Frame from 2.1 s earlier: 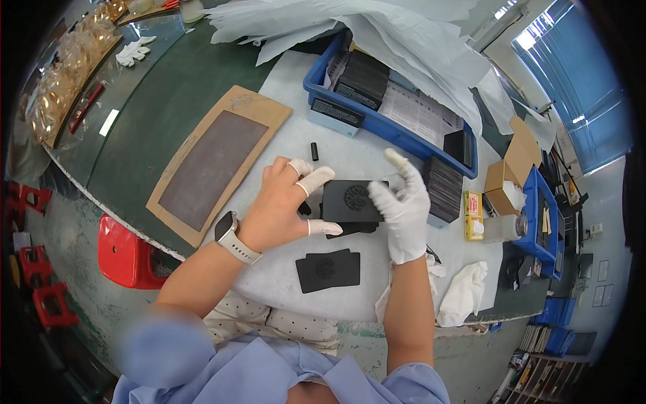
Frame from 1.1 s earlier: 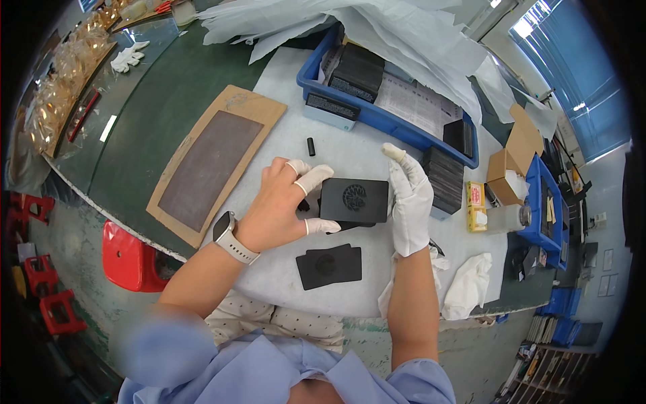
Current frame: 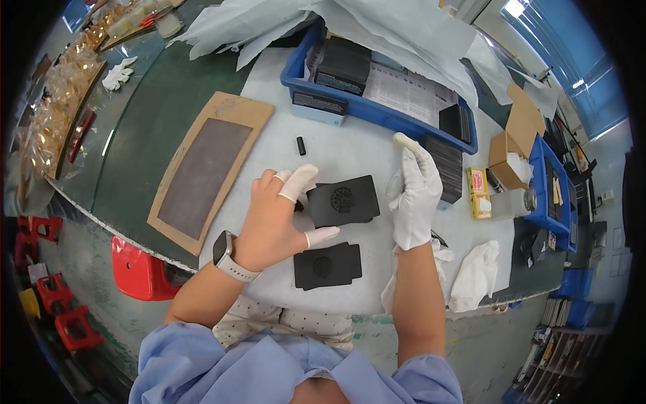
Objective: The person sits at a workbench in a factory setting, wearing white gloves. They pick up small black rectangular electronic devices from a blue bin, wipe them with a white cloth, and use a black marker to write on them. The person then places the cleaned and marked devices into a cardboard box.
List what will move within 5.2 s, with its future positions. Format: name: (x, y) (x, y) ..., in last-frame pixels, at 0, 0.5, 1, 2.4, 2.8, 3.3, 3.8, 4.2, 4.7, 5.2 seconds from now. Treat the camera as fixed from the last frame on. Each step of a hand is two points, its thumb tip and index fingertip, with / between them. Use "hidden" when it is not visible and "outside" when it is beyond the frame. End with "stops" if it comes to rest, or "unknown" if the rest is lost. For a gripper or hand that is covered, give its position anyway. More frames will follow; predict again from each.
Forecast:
black card with round emblem: (343, 200) (338, 190) (340, 194) (340, 195) (348, 204) (347, 196) (331, 204) (330, 210) (324, 209) (331, 230)
left hand: (329, 231)/(314, 170) (328, 224)/(304, 158) (330, 226)/(305, 161) (329, 228)/(303, 163) (331, 237)/(309, 164) (331, 226)/(300, 160) (350, 249)/(302, 169) (345, 253)/(310, 178) (339, 251)/(308, 178) (342, 272)/(329, 189)
right hand: (406, 151)/(395, 141) (415, 151)/(401, 139) (393, 158)/(387, 141) (376, 174)/(374, 145) (380, 165)/(374, 150) (358, 187)/(366, 149) (337, 202)/(333, 165) (373, 170)/(361, 151) (343, 195)/(340, 163) (333, 216)/(322, 181)

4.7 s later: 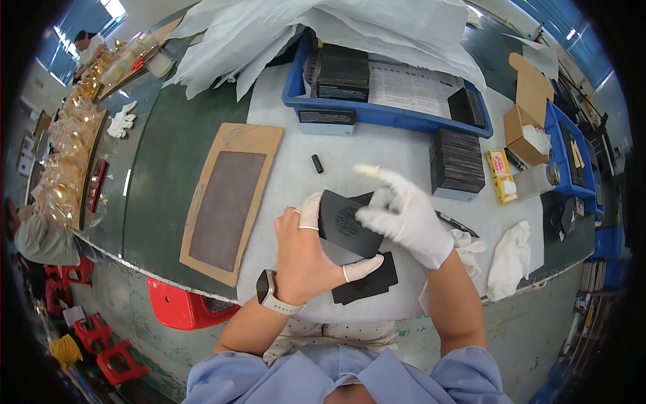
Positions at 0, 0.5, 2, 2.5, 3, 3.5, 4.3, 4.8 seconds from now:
black card with round emblem: (350, 222) (361, 242) (363, 275) stops
black card with round emblem: hidden hidden (368, 212) (367, 209) (365, 203) (368, 204) (362, 195) (365, 201)
left hand: (371, 262)/(329, 196) (377, 282)/(351, 204) (354, 230)/(344, 189) (365, 238)/(351, 183) (361, 238)/(350, 185) (364, 241)/(353, 185) (361, 228)/(341, 178) (362, 234)/(345, 183)
right hand: (366, 208)/(358, 175) (359, 231)/(343, 196) (394, 168)/(391, 150) (392, 165)/(388, 152) (412, 151)/(408, 137) (407, 152)/(396, 144) (369, 191)/(390, 142) (400, 167)/(407, 140)

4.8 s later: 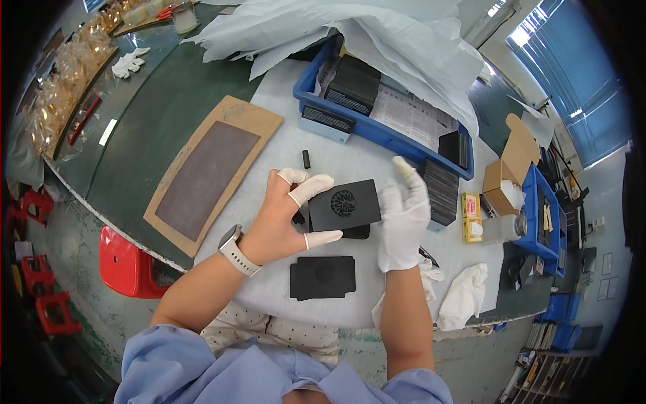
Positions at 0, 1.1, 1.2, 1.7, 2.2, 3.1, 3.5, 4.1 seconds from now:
black card with round emblem: (344, 205) (353, 207) (351, 208) (352, 209) (347, 211) (248, 268) (244, 277) (248, 271)
left hand: (332, 236)/(331, 183) (326, 240)/(315, 171) (327, 241)/(318, 175) (327, 243)/(320, 182) (324, 246)/(318, 185) (229, 299)/(185, 250) (231, 302)/(184, 252) (241, 303)/(223, 267)
right hand: (384, 182)/(396, 161) (386, 188)/(389, 160) (385, 189)/(387, 162) (389, 184)/(388, 160) (375, 194)/(383, 162) (233, 292)/(236, 256) (240, 286)/(232, 265) (230, 295)/(228, 276)

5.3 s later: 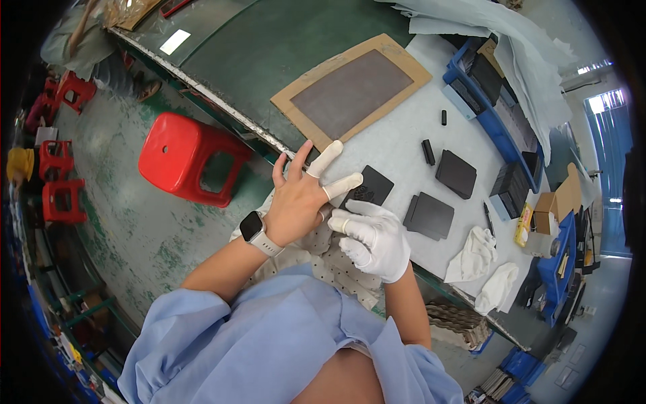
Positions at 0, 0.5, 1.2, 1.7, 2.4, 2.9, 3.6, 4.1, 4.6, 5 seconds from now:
left hand: (320, 205)/(356, 182) (324, 200)/(356, 182) (344, 224)/(358, 179) (346, 221)/(353, 174) (334, 213)/(335, 172) (331, 214)/(337, 171) (306, 222)/(332, 175) (307, 216)/(333, 173) (315, 214)/(337, 173) unknown
right hand: (339, 241)/(336, 220) (356, 254)/(352, 233) (349, 237)/(376, 206) (343, 219)/(383, 176) (350, 216)/(390, 169) (340, 224)/(386, 174) (348, 237)/(376, 202) (356, 249)/(366, 225) (336, 238)/(341, 213) (374, 241)/(379, 219)

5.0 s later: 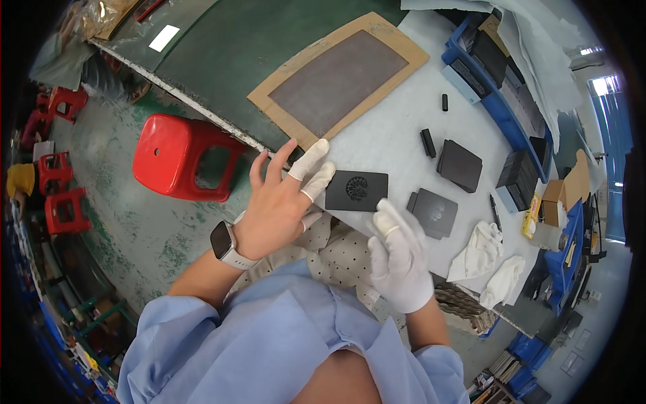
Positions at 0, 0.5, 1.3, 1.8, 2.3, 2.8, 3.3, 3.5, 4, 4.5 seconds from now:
black card with round emblem: (356, 190) (357, 193) (358, 195) (360, 194) (482, 160) (468, 165) (468, 163) (467, 165) (468, 147) (464, 163)
right hand: (370, 243)/(374, 220) (351, 224)/(341, 205) (364, 216)/(354, 204) (443, 242)/(453, 225) (522, 154)/(526, 146) (519, 161)/(513, 150) (502, 154)/(502, 138) (507, 156)/(509, 146) (500, 159)/(511, 145) (483, 157)/(494, 136)

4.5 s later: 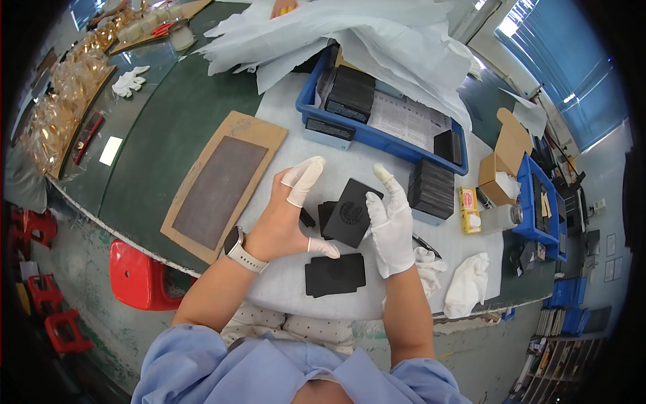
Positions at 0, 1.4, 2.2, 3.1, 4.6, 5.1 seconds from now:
black card with round emblem: (352, 213) (343, 223) (353, 241) (311, 192) (225, 210) (214, 172)
left hand: (337, 257)/(326, 173) (339, 261)/(336, 177) (345, 272)/(349, 186) (330, 234)/(267, 167) (254, 269)/(242, 271) (220, 233)/(212, 239)
right hand: (368, 199)/(377, 169) (359, 204)/(362, 179) (384, 189)/(383, 171) (312, 272)/(302, 224) (183, 172)/(235, 191) (179, 128)/(214, 153)

